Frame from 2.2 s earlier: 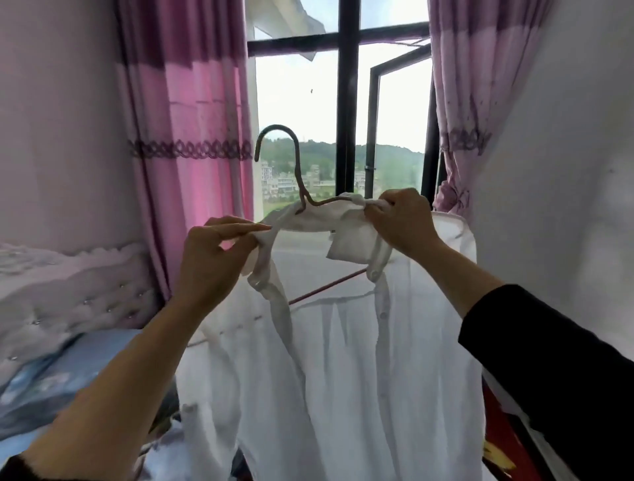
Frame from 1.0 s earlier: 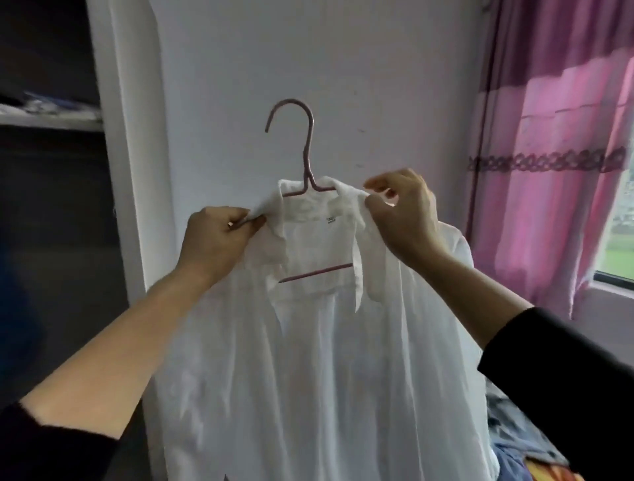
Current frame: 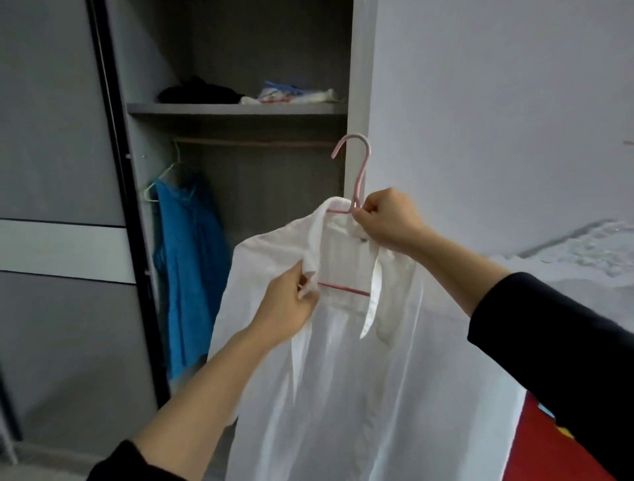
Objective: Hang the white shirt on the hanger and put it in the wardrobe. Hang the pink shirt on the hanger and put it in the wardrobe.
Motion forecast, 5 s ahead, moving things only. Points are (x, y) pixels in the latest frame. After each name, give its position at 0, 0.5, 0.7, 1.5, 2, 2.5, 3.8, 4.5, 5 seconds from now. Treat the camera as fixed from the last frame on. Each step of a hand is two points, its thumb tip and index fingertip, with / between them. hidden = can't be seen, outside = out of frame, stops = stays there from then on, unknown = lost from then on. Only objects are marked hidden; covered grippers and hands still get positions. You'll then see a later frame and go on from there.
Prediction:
white shirt: (352, 352) (305, 278) (286, 263) (221, 201) (201, 194) (194, 202) hidden hidden hidden
pink hanger: (354, 213) (292, 197) (274, 195) (215, 154) (201, 152) (195, 160) hidden hidden hidden
pink hanger: hidden hidden hidden hidden hidden hidden (332, 166) (314, 163) (306, 186)
left hand: (318, 284)/(322, 274) (278, 246)/(264, 214) (264, 231)/(261, 208) (191, 158)/(189, 145) (183, 142)/(185, 132) (186, 141)/(188, 135) (292, 147)/(298, 143) (289, 148)/(297, 140) (300, 178)/(310, 172)
right hand: (352, 204)/(360, 225) (285, 196)/(291, 205) (270, 196)/(273, 204) (214, 156)/(215, 160) (200, 156)/(198, 158) (196, 161)/(197, 165) (334, 168)/(337, 167) (314, 158)/(315, 158) (308, 175)/(304, 185)

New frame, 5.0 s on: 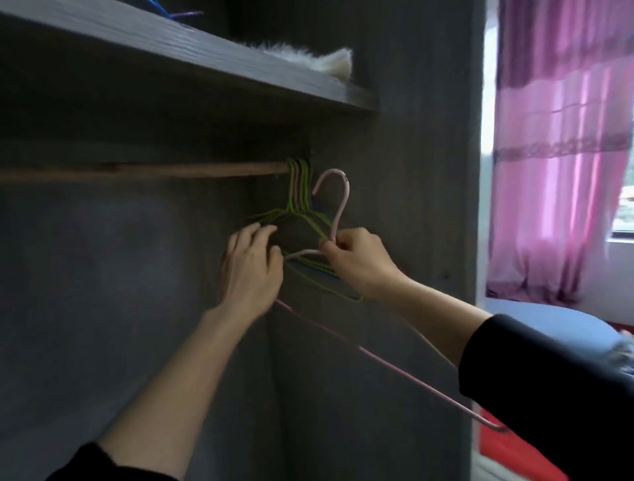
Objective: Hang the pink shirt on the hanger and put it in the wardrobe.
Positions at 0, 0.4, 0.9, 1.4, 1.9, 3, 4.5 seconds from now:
pink hanger: (335, 263) (523, 373) outside hidden outside outside outside
left hand: (275, 247)/(272, 230) (446, 318)/(441, 296) outside outside outside outside outside
right hand: (321, 237)/(332, 263) (506, 345)/(512, 369) outside unknown

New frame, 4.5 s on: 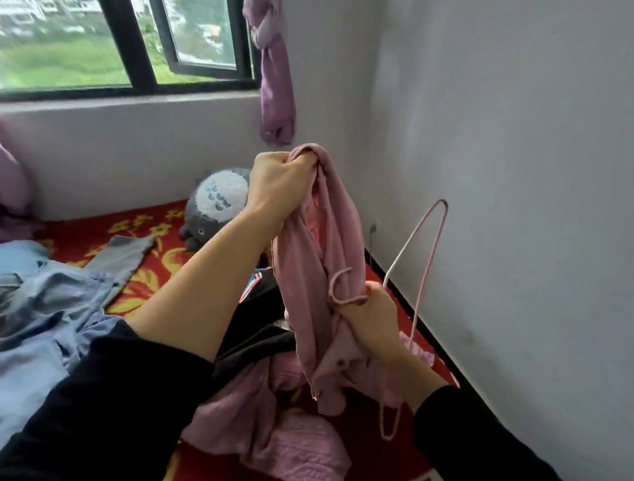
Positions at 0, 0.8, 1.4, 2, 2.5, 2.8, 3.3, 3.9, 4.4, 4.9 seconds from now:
pink hanger: (386, 293) (415, 86) (324, 225) (277, 283) (261, 266) (250, 269) (251, 269) (230, 235) (218, 211) (111, 90)
pink shirt: (327, 288) (252, 234) (242, 341) (225, 337) (231, 351) (234, 354) (239, 356) (236, 336) (240, 329) (191, 266)
left hand: (313, 151)/(313, 173) (67, 20)/(50, 82) (176, 190)/(155, 221) (167, 188)/(130, 232) (208, 289)/(170, 313) (197, 267)/(190, 265) (193, 262)/(203, 258) (179, 250)/(169, 251) (178, 226)/(181, 218) (63, 138)/(52, 111)
right hand: (330, 297)/(349, 294) (391, 64)/(384, 75) (323, 211)/(312, 216) (282, 279)/(277, 285) (245, 256)/(257, 272) (237, 283)/(221, 279) (258, 278)/(269, 279) (354, 238)/(348, 243) (279, 238)/(263, 225) (212, 128)/(217, 125)

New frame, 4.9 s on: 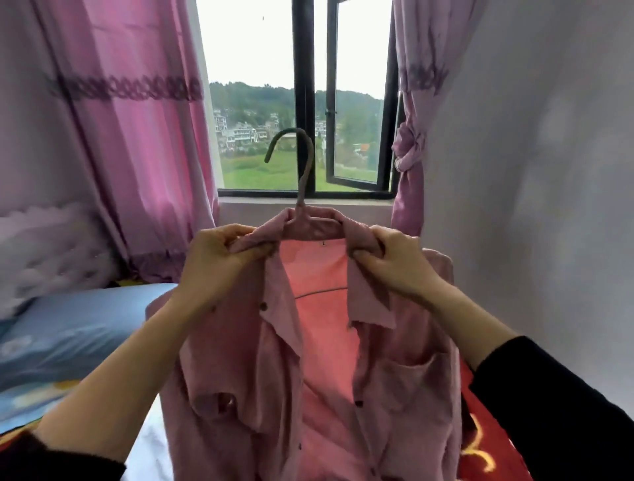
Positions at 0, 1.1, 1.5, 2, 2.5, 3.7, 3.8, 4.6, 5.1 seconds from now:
pink hanger: (302, 223) outside hidden hidden hidden hidden hidden hidden hidden
pink shirt: (312, 352) outside hidden hidden hidden hidden hidden hidden hidden
right hand: (356, 250)/(359, 247) (117, 194)/(134, 220) unknown

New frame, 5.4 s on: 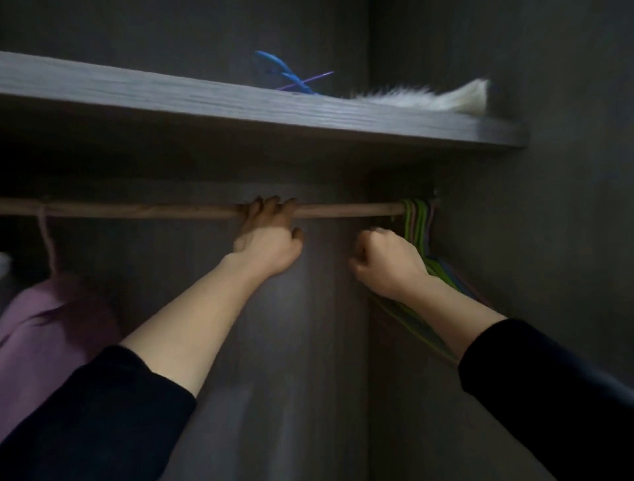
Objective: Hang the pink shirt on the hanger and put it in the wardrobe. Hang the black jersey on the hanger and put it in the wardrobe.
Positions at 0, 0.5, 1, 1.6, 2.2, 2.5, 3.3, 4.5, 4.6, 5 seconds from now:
green hanger: (411, 248) (406, 258) (373, 254) (525, 388) hidden hidden hidden hidden hidden hidden
left hand: (299, 226)/(295, 192) (302, 242)/(305, 208) (312, 232)/(308, 196) (420, 308)/(412, 274) unknown
right hand: (350, 255)/(359, 251) (410, 266)/(412, 263) (367, 234)/(371, 251) (514, 354)/(505, 358) unknown

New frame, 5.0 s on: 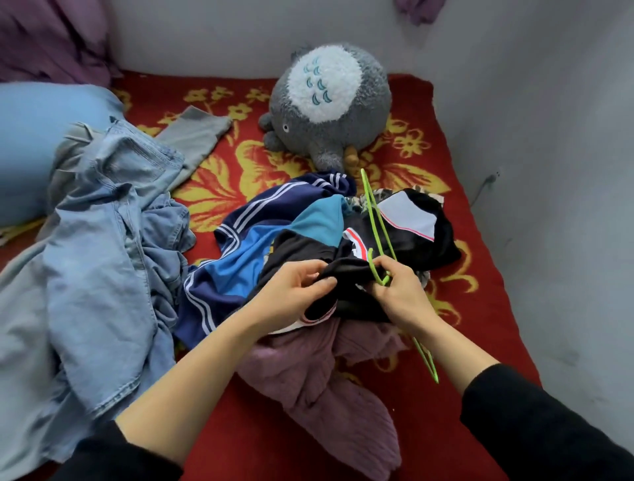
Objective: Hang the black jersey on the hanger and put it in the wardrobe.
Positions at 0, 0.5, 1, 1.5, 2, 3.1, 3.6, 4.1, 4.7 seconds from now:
green hanger: (388, 273) (527, 173) (631, 230) (528, 220) outside outside hidden hidden hidden
black jersey: (357, 263) (492, 306) (466, 358) (429, 414) (396, 454) (456, 433) hidden hidden hidden
left hand: (335, 284)/(343, 285) (362, 280)/(358, 243) (381, 85)/(381, 145) (356, 139)/(343, 160) (391, 173)/(382, 201) outside unknown
right hand: (363, 285)/(361, 278) (518, 221)/(520, 223) outside/(611, 275) (536, 245)/(503, 221) outside (596, 85)/(615, 142) unknown

